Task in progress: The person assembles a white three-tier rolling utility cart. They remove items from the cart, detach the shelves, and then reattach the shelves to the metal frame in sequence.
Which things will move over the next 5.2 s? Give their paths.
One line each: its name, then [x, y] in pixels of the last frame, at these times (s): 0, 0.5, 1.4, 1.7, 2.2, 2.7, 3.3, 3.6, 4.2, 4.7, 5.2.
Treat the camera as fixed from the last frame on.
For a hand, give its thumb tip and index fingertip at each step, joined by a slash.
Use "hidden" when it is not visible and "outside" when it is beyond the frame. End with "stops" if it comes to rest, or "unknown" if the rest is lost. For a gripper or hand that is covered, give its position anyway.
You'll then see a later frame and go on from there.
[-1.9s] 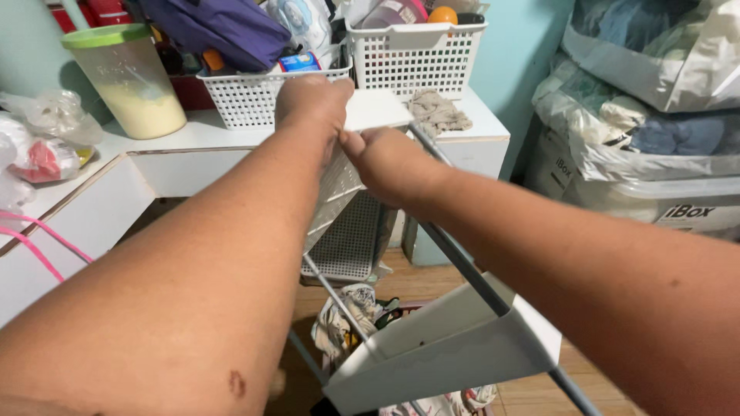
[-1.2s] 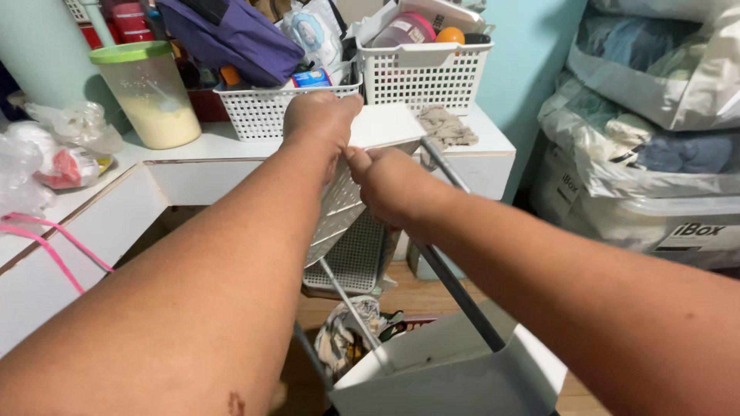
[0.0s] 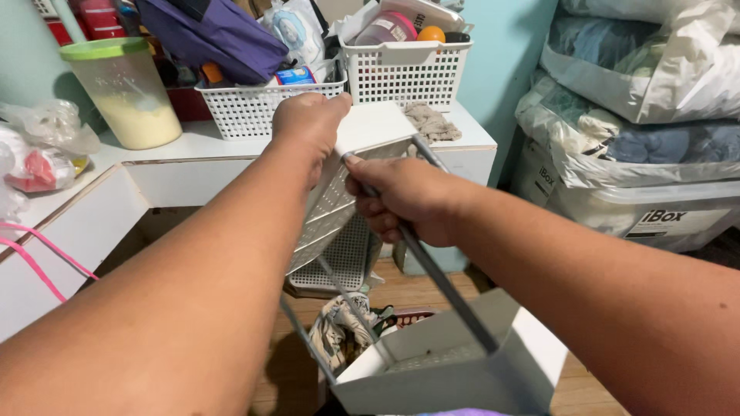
white three-tier utility cart: [439, 347] [437, 358] [459, 325] [417, 338] [418, 343] [397, 351] [384, 340] [376, 336] [376, 330] [376, 330] [397, 331]
left hand: [349, 99]/[347, 118] [360, 104]/[354, 122] outside/[370, 36] [376, 36]/[356, 81] [377, 74]/[356, 95] [349, 87]/[338, 108] [293, 63]/[287, 106] [276, 59]/[265, 94] [220, 57]/[233, 66] [228, 62]/[241, 67] [212, 45]/[229, 68]
right hand: [353, 164]/[355, 198] [345, 161]/[349, 195] [415, 36]/[420, 75] [400, 111]/[395, 150] [386, 114]/[393, 154] [351, 135]/[358, 171] [308, 129]/[316, 170] [302, 124]/[308, 164] [272, 98]/[283, 135] [274, 103]/[285, 143] [379, 114]/[380, 151]

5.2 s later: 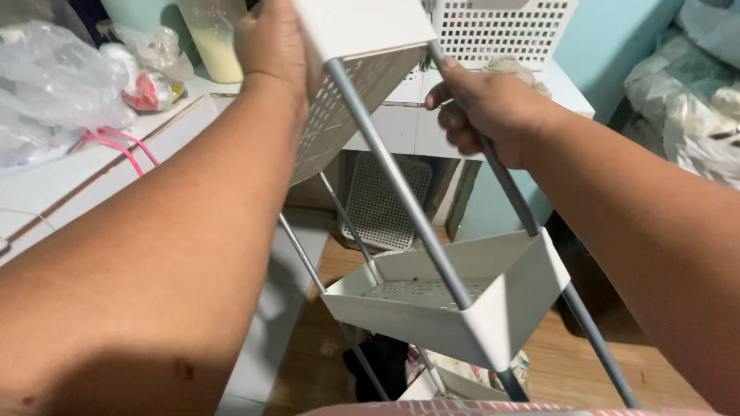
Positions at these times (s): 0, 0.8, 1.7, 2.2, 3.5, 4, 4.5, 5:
white three-tier utility cart: [439, 295] [440, 332] [435, 332] [449, 333] [452, 276] [453, 260] [451, 248] [411, 240]
left hand: outside/[294, 4] [369, 49]/[321, 52] [375, 67]/[329, 68] [369, 74]/[348, 92] unknown
right hand: [449, 59]/[445, 103] [380, 106]/[385, 146] [357, 135]/[365, 149] [388, 135]/[394, 161] [574, 3]/[589, 56] [678, 22]/[647, 105] outside/[729, 114] [718, 172]/[711, 180]

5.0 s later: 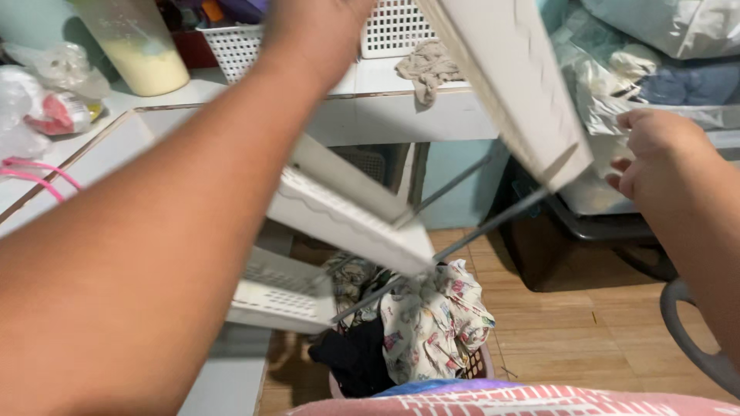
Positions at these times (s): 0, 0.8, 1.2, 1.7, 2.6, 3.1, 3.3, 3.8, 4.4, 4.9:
white three-tier utility cart: [353, 214] [351, 245] [359, 257] [357, 247] [362, 249] [368, 251] [369, 244] [402, 345] [360, 258] [361, 254]
left hand: [403, 4]/[384, 10] [528, 237]/[526, 228] [547, 272]/[533, 274] [548, 280]/[531, 292] [556, 280]/[536, 288] [546, 276]/[536, 264] [561, 272]/[544, 273] [560, 272]/[540, 287] [567, 287]/[555, 296] [582, 288]/[553, 288]
right hand: [625, 112]/[622, 121] [538, 192]/[549, 208] [547, 219]/[559, 237] [554, 224]/[558, 243] [560, 224]/[565, 240] [561, 217]/[568, 234] [561, 218]/[568, 234] [561, 219]/[565, 236] [554, 226]/[568, 243] [555, 219]/[566, 233]

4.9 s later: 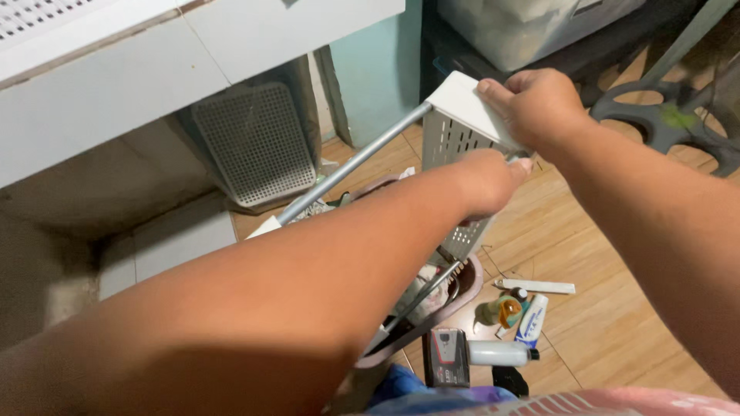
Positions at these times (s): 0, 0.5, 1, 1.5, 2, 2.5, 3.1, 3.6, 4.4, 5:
white three-tier utility cart: [272, 228] [347, 337] [354, 320] [391, 297] [388, 301] [281, 237] [344, 327] [349, 322] [386, 329] [379, 332]
left hand: [533, 160]/[501, 172] [451, 121]/[436, 132] [446, 121]/[433, 143] [431, 136]/[426, 131] [440, 130]/[427, 144] [443, 140]/[427, 136] [475, 137]/[460, 141] [447, 125]/[440, 154] [456, 151]/[452, 153] [457, 129]/[447, 148]
right hand: [479, 87]/[496, 101] [448, 86]/[491, 107] [447, 86]/[478, 98] [450, 92]/[491, 112] [453, 98]/[485, 118] [471, 88]/[506, 113] [487, 95]/[515, 116] [455, 142]/[473, 59] [450, 139]/[484, 92] [453, 132]/[488, 73]

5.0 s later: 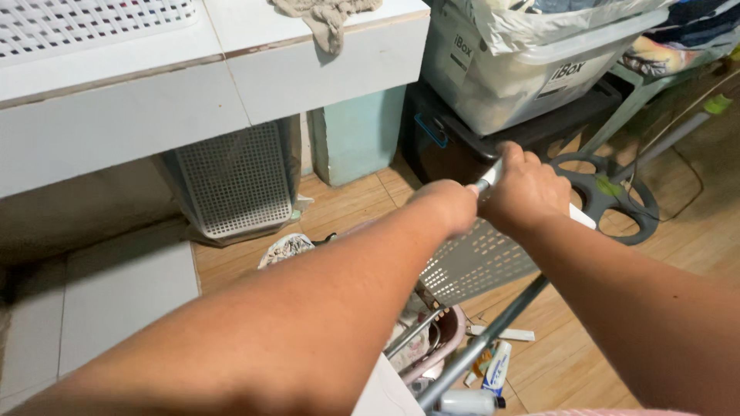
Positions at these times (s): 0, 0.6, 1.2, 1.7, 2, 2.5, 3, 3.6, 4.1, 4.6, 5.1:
white three-tier utility cart: [387, 387] [404, 387] [419, 388] [424, 365] [484, 340] [582, 338] [608, 355] [532, 369] [502, 322] [551, 344] [539, 397]
left hand: [472, 189]/[457, 203] [546, 155]/[517, 172] [563, 183]/[534, 199] [594, 153]/[564, 163] [726, 54]/[662, 79] outside/[725, 60] outside/[723, 144] [709, 259]/[674, 243] [343, 112]/[298, 78] [438, 87]/[413, 104] [695, 50]/[646, 55]
right hand: [472, 193]/[506, 145] [550, 103]/[588, 116] [579, 142]/[583, 148] [633, 79]/[632, 84] outside outside outside [701, 181]/[706, 157] outside [657, 30]/outside outside

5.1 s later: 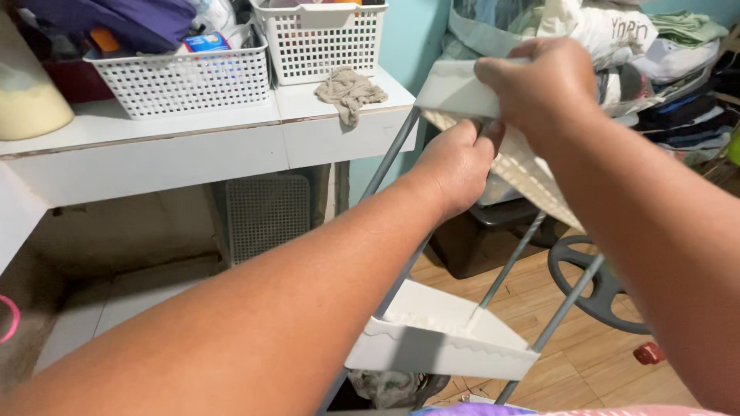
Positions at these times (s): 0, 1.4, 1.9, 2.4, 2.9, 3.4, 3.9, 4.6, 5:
white three-tier utility cart: [439, 329] [432, 358] [325, 273] [320, 235] [336, 251] [330, 261] [342, 242] [423, 309] [393, 318]
left hand: [495, 130]/[493, 134] [500, 185]/[499, 182] [524, 257]/[522, 249] [531, 275]/[538, 265] [538, 256]/[528, 254] [479, 213]/[462, 218] [489, 222]/[484, 219] [498, 221]/[489, 226] [505, 224]/[487, 234]
right hand: [480, 69]/[513, 57] [468, 140]/[502, 101] [501, 208]/[512, 149] [507, 210]/[547, 159] [512, 208]/[552, 152] [505, 207]/[511, 214] [507, 209]/[498, 225] [511, 214]/[519, 226] [517, 214]/[527, 226]

